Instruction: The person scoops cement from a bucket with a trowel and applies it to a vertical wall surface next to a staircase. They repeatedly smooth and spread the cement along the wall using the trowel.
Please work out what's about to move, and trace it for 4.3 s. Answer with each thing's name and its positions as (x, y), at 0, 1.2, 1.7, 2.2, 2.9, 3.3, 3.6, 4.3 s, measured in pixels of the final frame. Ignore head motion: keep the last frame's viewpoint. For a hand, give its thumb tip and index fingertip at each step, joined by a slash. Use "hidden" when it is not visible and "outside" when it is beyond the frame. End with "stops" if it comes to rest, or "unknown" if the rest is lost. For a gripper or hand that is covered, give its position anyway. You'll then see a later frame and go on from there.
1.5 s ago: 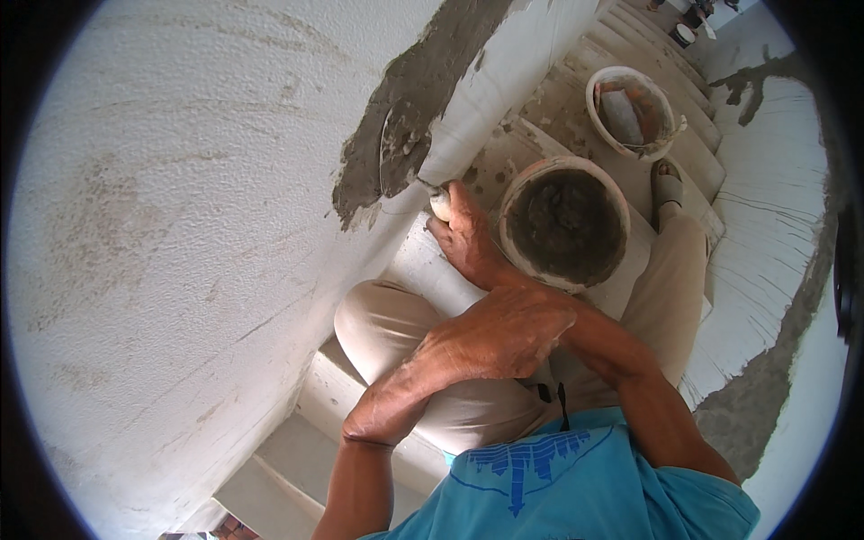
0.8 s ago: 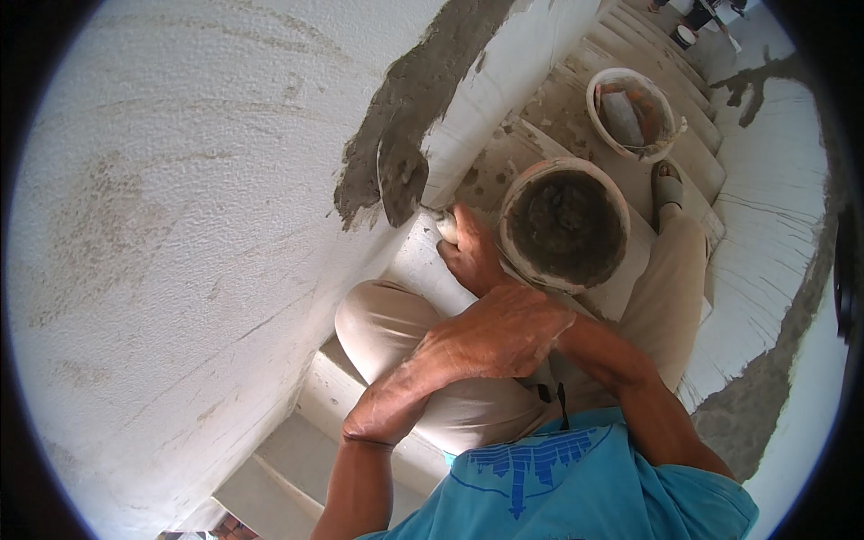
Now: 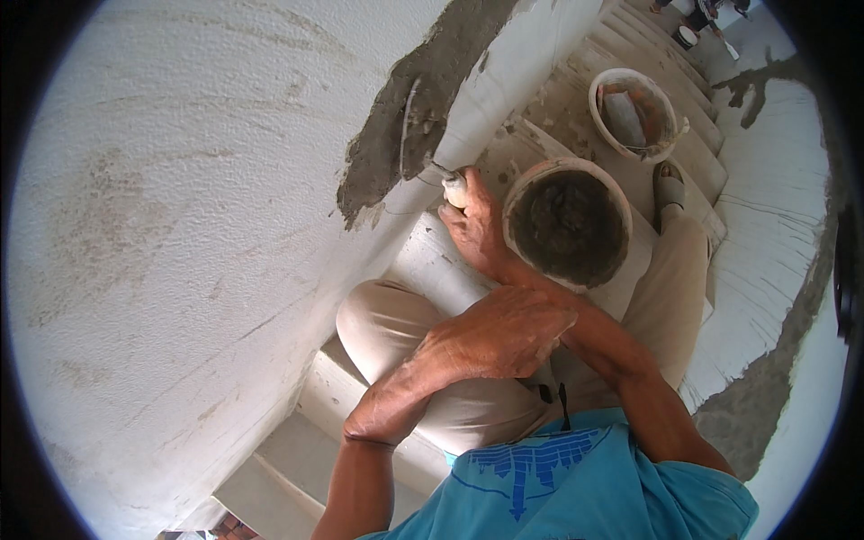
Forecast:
metal trowel with pale handle: (425, 146) (408, 197) (440, 127) (418, 145) (402, 227) (414, 156) (408, 221) (415, 177)
right hand: (449, 207)/(454, 187) (461, 219)/(461, 199) (478, 174)/(481, 154) (466, 186)/(469, 167) (457, 232)/(454, 214) (459, 197)/(460, 176) (463, 235)/(462, 217) (458, 212)/(455, 189)

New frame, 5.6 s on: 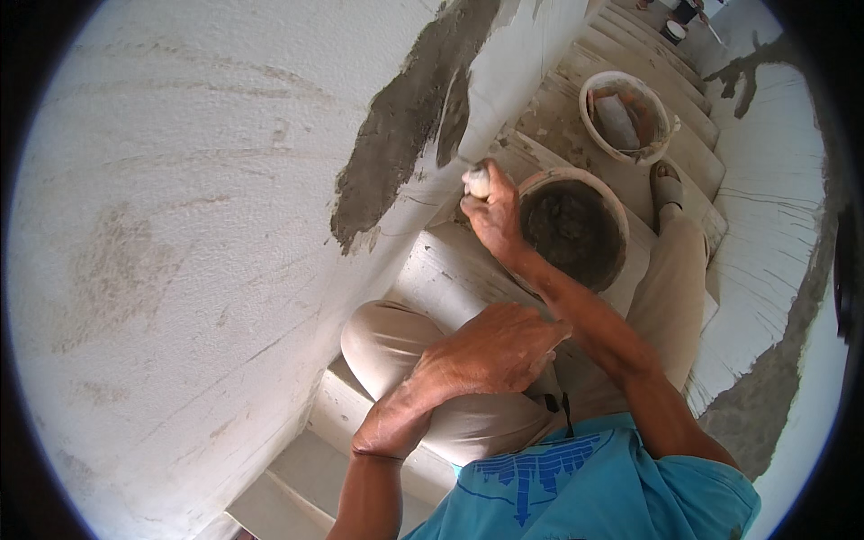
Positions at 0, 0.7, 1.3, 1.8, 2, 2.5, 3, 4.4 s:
metal trowel with pale handle: (455, 138) (471, 97) (452, 112) (458, 81) (434, 130) (439, 137) (442, 142) (422, 195)
right hand: (468, 196)/(467, 178) (476, 164)/(481, 148) (469, 173)/(471, 156) (471, 152)/(473, 134) (473, 177)/(471, 159) (485, 178)/(484, 158) (490, 175)/(490, 155) (450, 238)/(448, 216)

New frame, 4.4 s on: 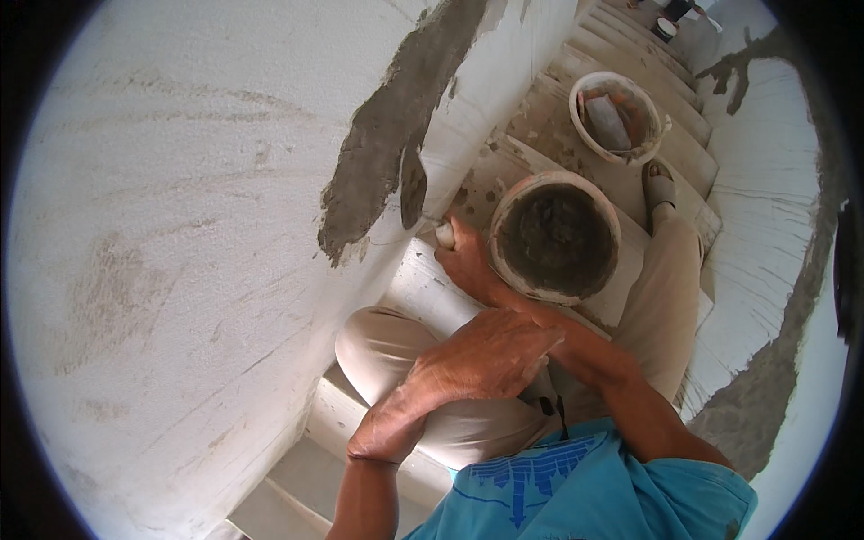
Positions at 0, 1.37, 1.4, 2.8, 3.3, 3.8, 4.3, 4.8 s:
metal trowel with pale handle: (416, 198) (423, 222) (422, 219) (417, 259) (408, 260) (411, 248) (400, 242) (394, 257)
right hand: (445, 242)/(443, 220) (434, 275)/(437, 261) (434, 275)/(436, 261) (449, 290)/(448, 273) (443, 285)/(444, 266) (450, 273)/(448, 252) (444, 268)/(438, 244) (441, 272)/(436, 253)

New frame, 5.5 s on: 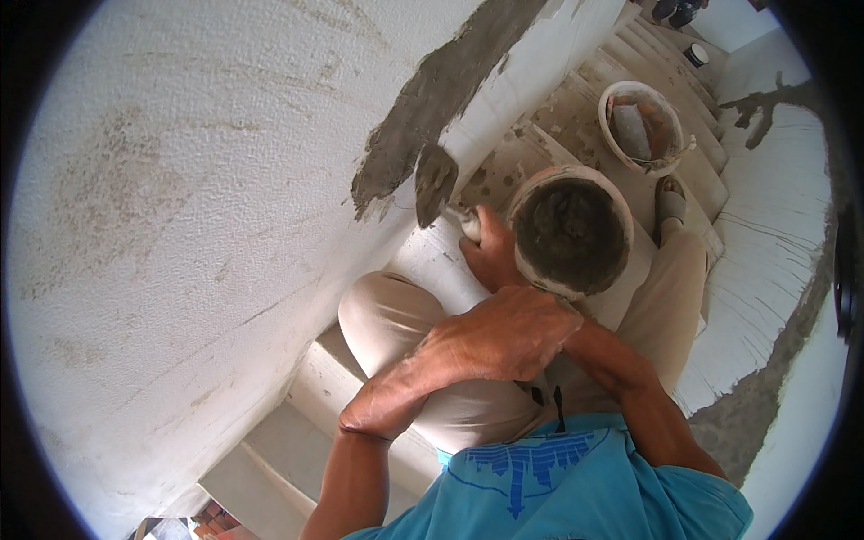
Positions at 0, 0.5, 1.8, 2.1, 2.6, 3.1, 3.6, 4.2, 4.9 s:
metal trowel with pale handle: (439, 192) (447, 182) (522, 150) (591, 113) (585, 122) (580, 125) (565, 131) (575, 124) (608, 126)
left hand: (546, 344)/(548, 336) (547, 344)/(560, 330) (534, 129)/(572, 72) (510, 149)/(538, 104) (478, 130)/(506, 69) (437, 68)/(477, 20) (440, 77)/(485, 12) unknown
right hand: (465, 232)/(468, 212) (473, 223)/(476, 201) (568, 208)/(566, 179) (608, 171)/(602, 164) (612, 180)/(606, 150) (612, 185)/(604, 164) (599, 179)/(592, 164) (611, 171)/(611, 158) (631, 168)/(634, 148)

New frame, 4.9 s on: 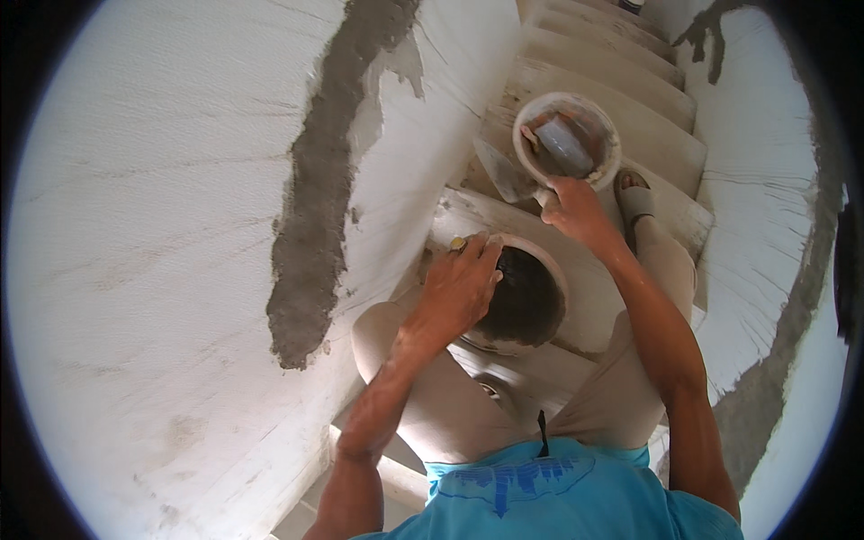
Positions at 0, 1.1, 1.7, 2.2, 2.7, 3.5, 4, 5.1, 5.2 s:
metal trowel with pale handle: (512, 178) (386, 97) (380, 121) (373, 159) (395, 97) (405, 64) (388, 86) (408, 43) (403, 33)
left hand: (489, 276)/(492, 239) (174, 465)/(135, 484) stops
right hand: (548, 212)/(549, 187) (424, 146)/(430, 136) (424, 162)/(429, 149) (422, 185)/(426, 173) (433, 143)/(440, 131) (443, 117)/(445, 104) (431, 135)/(437, 116) (450, 106)/(453, 91) (449, 92)/(453, 76)

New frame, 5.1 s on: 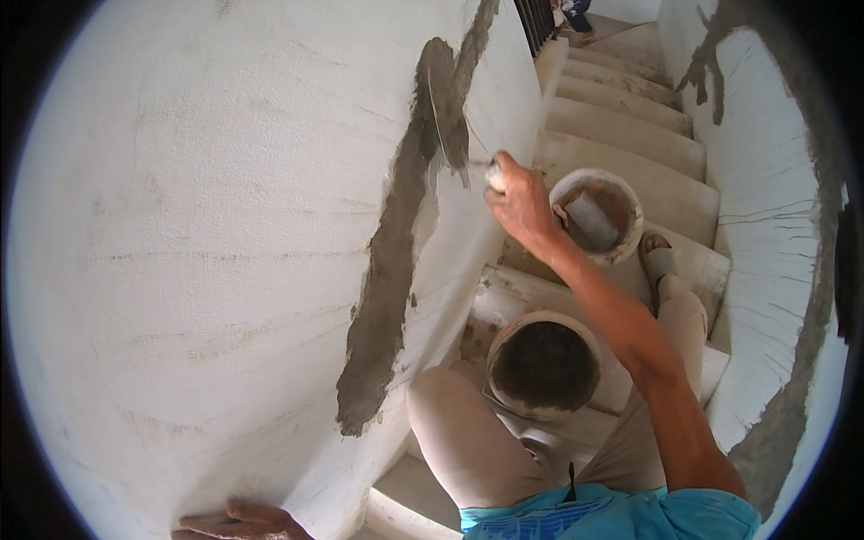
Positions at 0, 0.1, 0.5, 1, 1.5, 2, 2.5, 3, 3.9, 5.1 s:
metal trowel with pale handle: (455, 135) (450, 125) (450, 198) (436, 212) (427, 228) (417, 267) (524, 375) (564, 370) (548, 345) (548, 346)
left hand: (227, 509)/(180, 520) (227, 507)/(180, 517) (231, 505)/(179, 514) (231, 509)/(180, 516) (231, 509)/(180, 512) (234, 506)/(180, 509) (235, 501)/(184, 512) (224, 491)/(177, 501) (230, 504)/(179, 507) (226, 506)/(177, 513)
right hand: (494, 195)/(497, 181) (493, 181)/(496, 167) (491, 243)/(494, 229) (477, 257)/(481, 244) (469, 280)/(473, 265) (464, 303)/(467, 292) (579, 395)/(571, 373) (606, 376)/(597, 360) (566, 367)/(571, 371) (566, 366)/(572, 362)

